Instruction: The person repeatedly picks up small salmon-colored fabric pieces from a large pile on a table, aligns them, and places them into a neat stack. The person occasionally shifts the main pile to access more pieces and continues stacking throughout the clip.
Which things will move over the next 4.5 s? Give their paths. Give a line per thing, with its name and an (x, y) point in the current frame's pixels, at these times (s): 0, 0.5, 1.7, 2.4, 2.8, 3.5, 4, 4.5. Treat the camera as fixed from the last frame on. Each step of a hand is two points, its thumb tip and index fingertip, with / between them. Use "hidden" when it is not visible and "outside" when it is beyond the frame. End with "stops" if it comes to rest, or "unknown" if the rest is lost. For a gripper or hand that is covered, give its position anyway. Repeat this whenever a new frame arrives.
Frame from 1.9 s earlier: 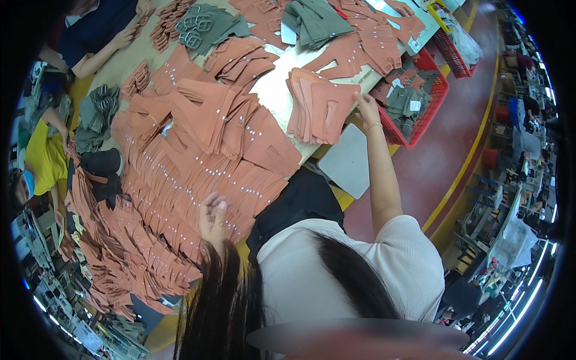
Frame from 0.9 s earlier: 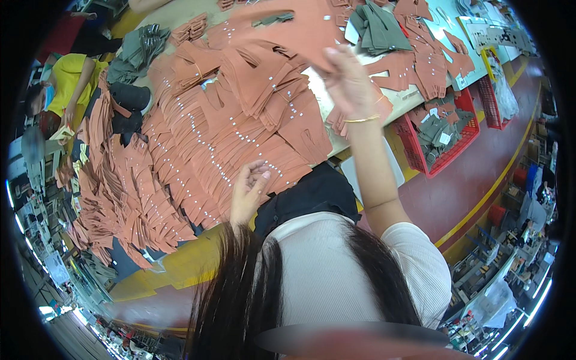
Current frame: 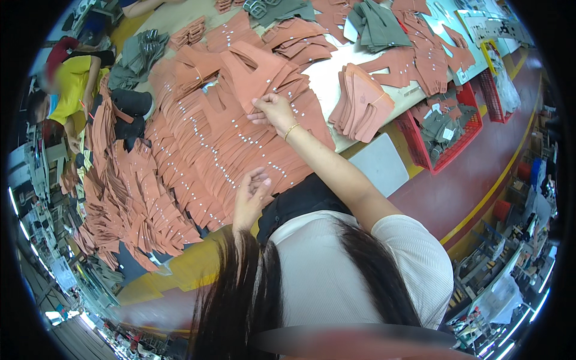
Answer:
bundle of salmon slotted fabric pieces: (366, 102) (366, 102) (368, 102) (175, 261) (177, 251) (213, 237) (236, 220) (214, 214)
yellow rubber band: (378, 98) (378, 98) (368, 93) (239, 171) (238, 171) (250, 187) (226, 145) hidden
left hand: (268, 182)/(263, 170) (269, 180)/(264, 169) (285, 177)/(280, 163) (217, 194)/(237, 170) (239, 204)/(221, 181) (228, 221)/(228, 196) (231, 227)/(236, 194) (220, 217)/(219, 185)
right hand: (254, 99)/(256, 104) (252, 98)/(257, 108) (365, 117)/(380, 97) (276, 183)/(250, 193) (244, 176)/(240, 165) (263, 175)/(265, 167) (218, 134)/(224, 133) (271, 49)/(277, 47)

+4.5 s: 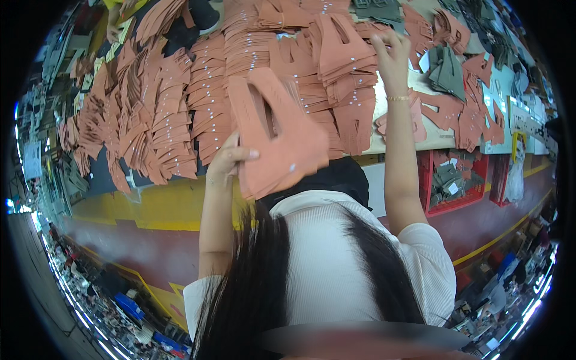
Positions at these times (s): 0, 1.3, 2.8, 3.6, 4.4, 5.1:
bundle of salmon slotted fabric pieces: (275, 139) (240, 146) (176, 160) (181, 136) (179, 134) (179, 131)
salmon slotted fabric piece: hidden hidden (219, 99) (193, 99) stops
small stack of salmon fabric pieces: hidden hidden hidden hidden (197, 110) (227, 98)
left hand: (255, 152)/(263, 123) (223, 151)/(244, 138) (163, 171)/(172, 161) (170, 139)/(186, 120) (169, 134)/(184, 119) (165, 136)/(186, 116)
right hand: (378, 37)/(381, 39) (264, 121)/(266, 106) (234, 111)/(239, 97) (191, 137)/(188, 109) (195, 122)/(192, 105) (225, 104)/(225, 65)

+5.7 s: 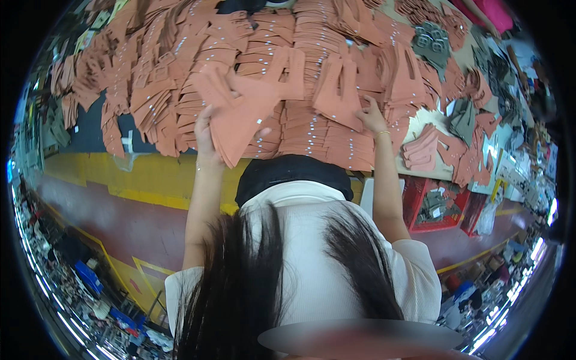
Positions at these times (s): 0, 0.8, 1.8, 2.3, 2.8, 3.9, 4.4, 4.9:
bundle of salmon slotted fabric pieces: (236, 112) (266, 135) (291, 66) (289, 58) (289, 60) (289, 55) (283, 56) (283, 56)
left hand: (210, 106)/(239, 92) (256, 127)/(276, 129) (272, 85)/(262, 60) (273, 76)/(261, 54) (271, 71)/(261, 64) (271, 69)/(260, 58) (288, 86)/(283, 70) (316, 113)/(315, 118)
right hand: (354, 111)/(362, 95) (294, 129)/(289, 123) (308, 79)/(318, 67) (305, 61)/(315, 57) (310, 58)/(318, 58) (345, 116)/(358, 101) (346, 90)/(354, 87) (331, 123)/(343, 100)

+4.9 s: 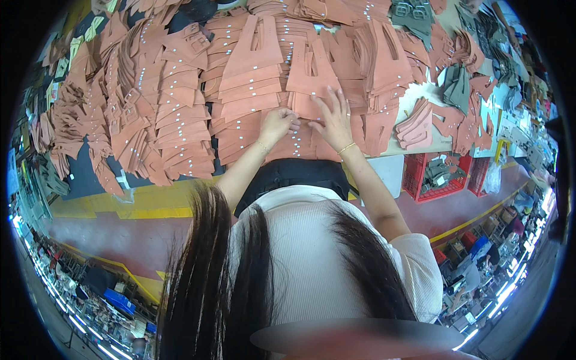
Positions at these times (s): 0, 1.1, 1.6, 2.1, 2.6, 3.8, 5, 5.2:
salmon slotted fabric piece: (250, 106) (250, 106) (250, 101) (256, 100) (258, 78) (239, 90) (250, 106) (250, 106)
small stack of salmon fabric pieces: (311, 76) (312, 71) (313, 59) stops
salmon slotted fabric piece: hidden (313, 105) (314, 98) (322, 97) (313, 107) (266, 84) (213, 222) (213, 222)
left hand: (297, 113)/(297, 117) (233, 109)/(219, 105) (228, 101)/(232, 97) (232, 129)/(229, 118) (243, 106)/(248, 102) (255, 95)/(257, 91) (207, 220)/(209, 213) (212, 218)/(212, 214)
right hand: (314, 121)/(322, 95) (334, 82)/(337, 77) (331, 107)/(342, 96) (328, 110)/(342, 99) (338, 112)/(335, 108) (278, 93)/(282, 86) (220, 159)/(200, 133) (215, 155)/(201, 124)

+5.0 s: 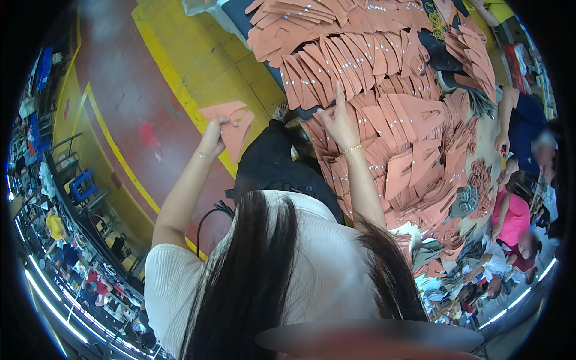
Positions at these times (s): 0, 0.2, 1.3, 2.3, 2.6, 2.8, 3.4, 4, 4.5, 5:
salmon slotted fabric piece: (230, 126) (220, 124) (225, 113) (234, 96) (292, 81) (301, 81) (299, 63) (365, 158) (369, 198) (402, 244)
salmon fabric pieces with buckles: hidden hidden hidden (348, 66) (359, 57) (366, 42) (340, 75) (389, 166) (387, 209) (412, 249)
bundle of pale pink fabric pieces: (400, 243) (400, 243) (400, 243) (400, 243) (400, 243) (400, 243) (400, 243) (400, 243) (382, 232) (357, 258)
left hand: (228, 119)/(235, 116) (223, 120)/(226, 117) (228, 114)/(229, 111) (235, 89)/(242, 89) (284, 62)/(292, 66) (294, 67)/(306, 69) (293, 75)/(309, 75) (383, 157)/(382, 155) (374, 204)/(370, 202) (410, 243)/(408, 244)
right hand: (321, 112)/(341, 83) (319, 103)/(346, 79) (328, 100)/(356, 84) (351, 80)/(355, 81) (371, 69)/(374, 69) (383, 65)/(386, 65) (311, 107)/(319, 98) (383, 211)/(387, 206) (386, 239)/(386, 241) (362, 272)/(362, 269)

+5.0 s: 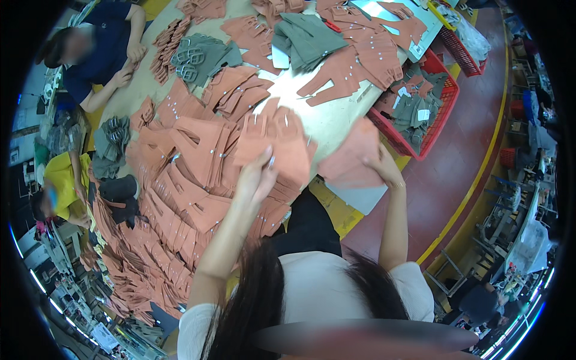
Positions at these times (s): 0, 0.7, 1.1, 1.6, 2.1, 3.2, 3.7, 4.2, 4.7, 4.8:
salmon slotted fabric piece: (275, 155) (286, 105) stops
salmon fabric pieces with buckles: (273, 133) (278, 88) stops
left hand: (264, 147)/(270, 144) (295, 129)/(303, 136) (287, 205)/(291, 206) (230, 259)/(236, 254) (220, 282)/(225, 276) (203, 243)/(206, 237) (203, 241)/(205, 235) (203, 239)/(206, 232) stops
right hand: (364, 160)/(369, 143) (371, 195)/(381, 193) (356, 137)/(364, 128) (198, 193)/(194, 189) (208, 181)/(204, 163) (211, 179)/(208, 162) (211, 181)/(205, 164) (210, 185)/(202, 171) (227, 215)/(210, 208) (227, 214)/(211, 207)

